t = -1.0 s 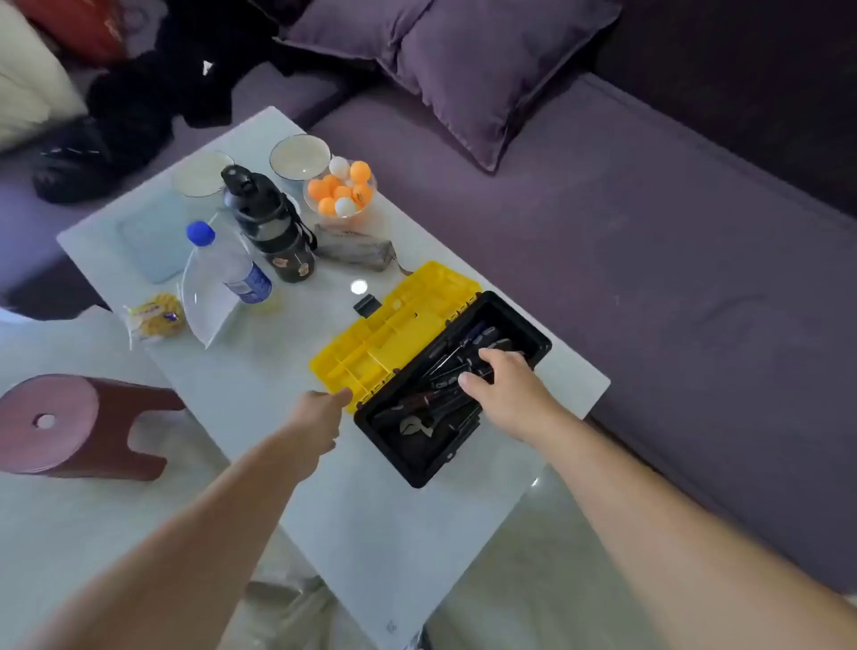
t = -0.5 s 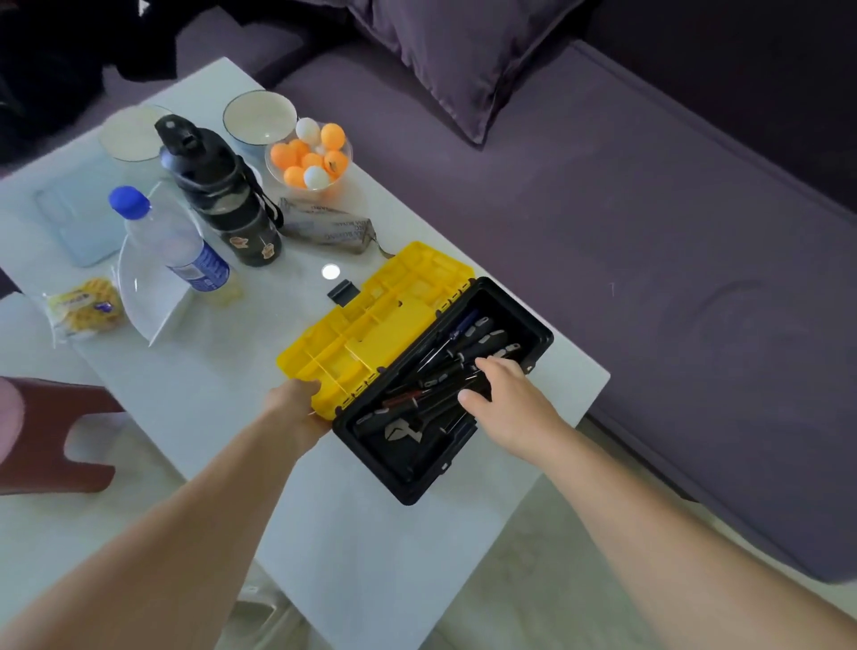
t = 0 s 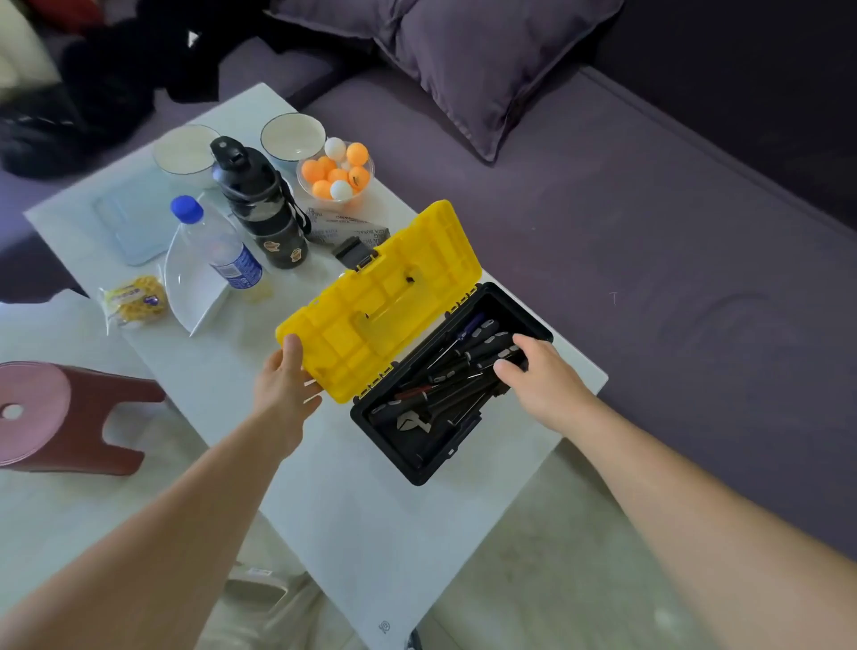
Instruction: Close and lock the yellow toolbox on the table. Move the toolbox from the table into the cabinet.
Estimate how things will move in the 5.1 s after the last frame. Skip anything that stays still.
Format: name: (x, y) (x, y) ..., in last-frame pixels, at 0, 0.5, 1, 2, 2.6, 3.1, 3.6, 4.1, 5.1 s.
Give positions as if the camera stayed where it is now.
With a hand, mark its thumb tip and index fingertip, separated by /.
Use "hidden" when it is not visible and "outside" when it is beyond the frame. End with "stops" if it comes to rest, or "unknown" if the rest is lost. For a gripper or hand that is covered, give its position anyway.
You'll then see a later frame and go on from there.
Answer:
yellow and black toolbox: (426, 355) (450, 382) (460, 380) (461, 376) (475, 377) (711, 382) hidden hidden hidden
left hand: (292, 336)/(299, 347) (408, 453)/(366, 412) (420, 465)/(408, 441) (468, 434)/(415, 352) (475, 367)/(464, 354) (704, 342)/(686, 349) unknown
right hand: (499, 358)/(513, 331) (496, 377)/(468, 293) (522, 460)/(528, 390) (477, 404)/(471, 392) (436, 539)/(428, 462) (657, 553)/(669, 465) unknown

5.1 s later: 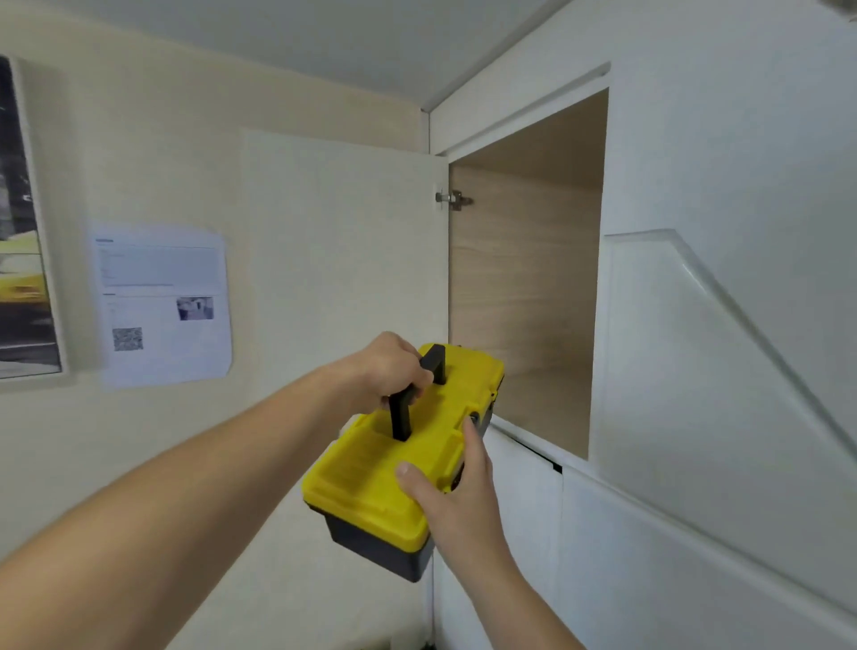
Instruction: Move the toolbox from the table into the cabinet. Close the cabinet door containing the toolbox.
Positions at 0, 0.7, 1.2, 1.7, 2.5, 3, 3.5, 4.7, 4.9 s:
yellow and black toolbox: (406, 456) (501, 349) (540, 365) (549, 367) (538, 362) (548, 363) (525, 378) (525, 378) hidden
white cabinet door: (345, 281) (345, 281) (345, 281) (345, 281) (345, 281) (345, 281) (354, 266) (444, 264) (478, 274)
left hand: (425, 382)/(426, 383) (515, 318)/(519, 317) (559, 331)/(561, 333) (554, 340)/(549, 343) (475, 368)/(478, 357) (457, 362)/(465, 343) (278, 328)/(276, 314) (463, 396)/(446, 352) (520, 404)/(508, 357)
right hand: (400, 459)/(470, 405) (494, 353)/(539, 336) (536, 358)/(576, 351) (552, 356)/(582, 348) (531, 375)/(527, 353) (551, 373)/(541, 347) (407, 357)/(397, 335) (435, 318)/(437, 307) (503, 322)/(508, 312)

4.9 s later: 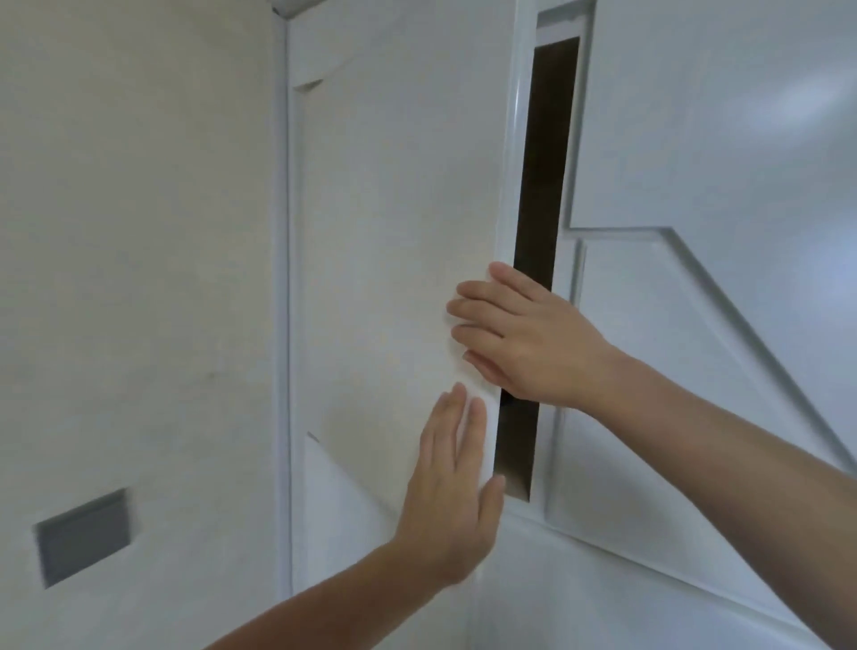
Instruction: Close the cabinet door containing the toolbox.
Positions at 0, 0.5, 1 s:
white cabinet door: (404, 268) (429, 267) (432, 263)
left hand: (499, 468)/(477, 399) (510, 443)/(529, 384) (524, 435)/(525, 374)
right hand: (471, 346)/(469, 329) (541, 341)/(525, 319) (529, 342)/(513, 317)

